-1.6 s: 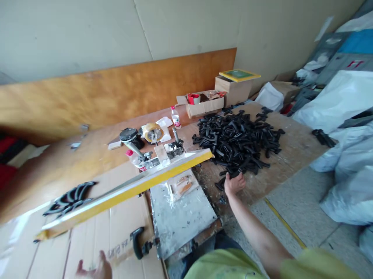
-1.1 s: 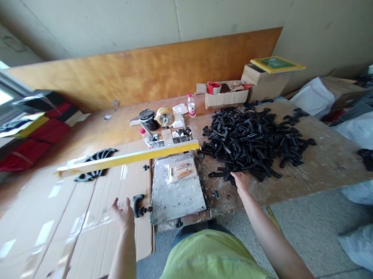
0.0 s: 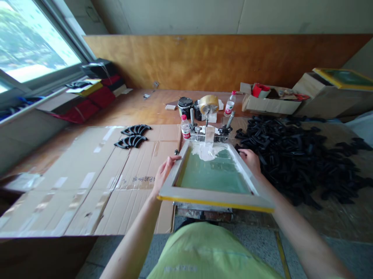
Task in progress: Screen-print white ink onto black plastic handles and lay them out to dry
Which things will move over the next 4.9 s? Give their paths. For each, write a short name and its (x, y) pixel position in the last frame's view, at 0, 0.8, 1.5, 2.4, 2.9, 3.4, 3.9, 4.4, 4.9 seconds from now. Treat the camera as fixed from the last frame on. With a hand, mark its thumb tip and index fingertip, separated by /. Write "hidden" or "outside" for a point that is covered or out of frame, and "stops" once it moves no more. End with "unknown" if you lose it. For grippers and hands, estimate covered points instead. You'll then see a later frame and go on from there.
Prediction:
yellow-edged screen printing frame: (212, 172) (207, 180) (211, 174) (223, 143) (223, 143) (211, 176) (208, 179) (208, 180) (222, 152)
small wooden squeegee: (210, 135) (206, 166) (209, 133) (209, 133) (209, 133) (209, 133) (203, 156) (207, 167) (208, 130)
black plastic handle: hidden hidden hidden (150, 180) (156, 184) stops
black plastic handle: hidden hidden hidden (241, 182) (212, 165) hidden hidden hidden (149, 186)
left hand: (173, 160)/(180, 159) (183, 177)/(182, 172) (174, 160)/(180, 158) (155, 181)/(157, 191) (164, 162)/(166, 166) (172, 163)/(182, 162) (183, 179)/(179, 172) (182, 178)/(180, 172) (168, 142)/(179, 141)

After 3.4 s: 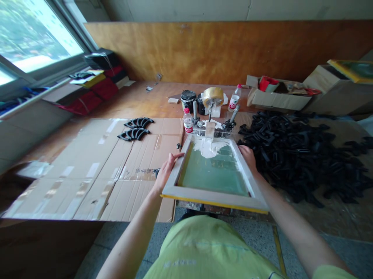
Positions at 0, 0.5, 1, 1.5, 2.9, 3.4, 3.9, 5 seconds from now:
yellow-edged screen printing frame: (212, 170) (209, 173) (209, 174) (224, 147) (224, 134) (209, 174) (208, 173) (224, 137)
small wooden squeegee: (210, 130) (207, 150) (209, 160) (211, 123) (211, 123) (211, 123) (210, 158) (211, 125)
left hand: (173, 155)/(184, 155) (185, 172)/(181, 165) (184, 171)/(182, 166) (170, 134)/(181, 134) (171, 127)/(181, 132) (180, 168)/(181, 163) (185, 173)/(182, 167) (182, 140)/(187, 140)
right hand: (236, 151)/(232, 145) (213, 153)/(209, 154) (212, 162)/(207, 162) (240, 136)/(239, 134) (211, 164)/(207, 161) (232, 141)/(231, 133) (215, 161)/(213, 163) (218, 162)/(216, 158)

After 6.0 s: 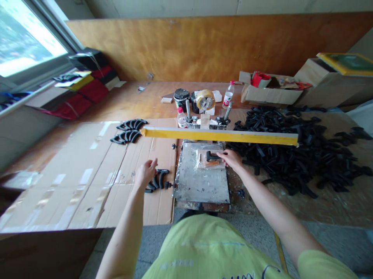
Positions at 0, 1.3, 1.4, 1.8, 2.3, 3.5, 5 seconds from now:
yellow-edged screen printing frame: (217, 136) (212, 157) (208, 168) (204, 173) (205, 173) (215, 131) (215, 131)
small wooden squeegee: (205, 122) (205, 122) (205, 122) (204, 140) (205, 153) (206, 122) (206, 122)
black plastic handle: (151, 184) (151, 184) (151, 184) (151, 184) (151, 184) (151, 184) (143, 178)
black plastic handle: (149, 189) (149, 189) (149, 189) (149, 189) (149, 189) (149, 189) (127, 184)
black plastic handle: (213, 157) hidden hidden hidden hidden (206, 158) (127, 192)
left hand: (157, 160)/(157, 167) (162, 145)/(174, 145) (167, 156)/(177, 157) (181, 173)/(178, 166) (181, 173)/(179, 167) (200, 179)/(203, 180) (158, 187)/(150, 182)
right hand: (217, 153)/(220, 156) (216, 156)/(214, 148) (227, 145)/(226, 139) (205, 143)/(204, 141) (210, 156)/(206, 157) (212, 162)/(209, 160) (155, 184)/(157, 181)

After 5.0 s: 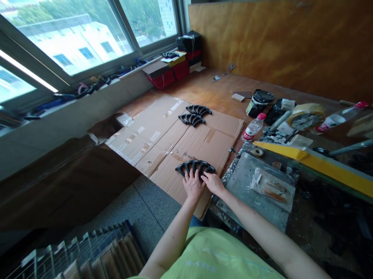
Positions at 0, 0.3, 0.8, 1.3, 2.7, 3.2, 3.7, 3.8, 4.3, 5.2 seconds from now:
yellow-edged screen printing frame: (326, 161) (326, 161) (326, 161) (326, 161) (314, 186) (266, 204) (267, 205) (269, 207) (314, 222) outside
small wooden squeegee: (298, 143) (298, 143) (298, 143) (298, 143) (298, 143) (288, 162) (287, 187) (281, 189) (312, 156) (312, 156)
black plastic handle: (207, 168) (201, 160) (192, 131) (194, 133) stops
black plastic handle: (201, 167) (194, 157) (187, 129) (188, 132) stops
black plastic handle: (195, 165) (188, 154) (183, 127) (183, 131) stops
black plastic handle: (188, 166) (182, 154) (178, 126) (179, 130) stops
black plastic handle: (181, 170) (175, 157) (173, 127) (174, 131) stops
black plastic handle: hidden hidden hidden hidden (283, 191) hidden hidden hidden hidden (209, 178)
left hand: (202, 180)/(197, 171) (193, 167)/(190, 160) (187, 137)/(184, 132) (196, 161)/(195, 155) (265, 154)/(266, 147) (241, 184)/(235, 172) (239, 183)/(234, 174) (239, 183)/(234, 174) (253, 168)/(252, 165) (210, 181)/(204, 185)
right hand: (202, 177)/(203, 173) (193, 168)/(195, 163) (184, 141)/(187, 137) (276, 189)/(269, 182) (283, 200)/(277, 187) (291, 170)/(290, 159) (284, 192)/(278, 192) (283, 193)/(275, 190) (337, 170)/(339, 161) unknown

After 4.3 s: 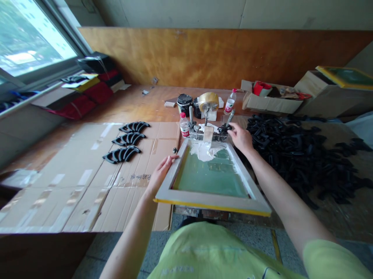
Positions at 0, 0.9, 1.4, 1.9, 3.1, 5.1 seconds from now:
yellow-edged screen printing frame: (210, 174) (219, 145) (219, 145) (210, 175) (206, 180) (208, 173)
small wooden squeegee: (208, 134) (208, 134) (208, 134) (208, 134) (206, 143) (209, 135)
black plastic handle: hidden hidden (221, 160) hidden hidden (148, 191)
left hand: (172, 158)/(178, 157) (162, 188)/(160, 195) (166, 153)/(169, 153) (171, 158)/(180, 158) (180, 172)/(179, 164) (171, 158)/(180, 158)

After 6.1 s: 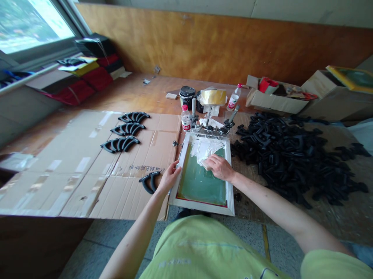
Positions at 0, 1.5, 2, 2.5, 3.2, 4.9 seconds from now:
yellow-edged screen printing frame: (204, 174) (203, 136) (214, 134) (210, 151) (204, 174) (201, 136)
small wooden squeegee: (207, 163) (213, 122) (213, 122) (213, 122) (206, 160) (208, 123)
black plastic handle: hidden (266, 162) (207, 159) hidden hidden (135, 189)
left hand: (182, 167)/(180, 162) (144, 189)/(145, 198) (169, 130)/(178, 132) unknown
right hand: (209, 163)/(205, 164) (262, 168)/(260, 167) (212, 162)/(207, 159) (223, 142)/(222, 133) (210, 160)/(205, 161) (251, 161)/(250, 157)

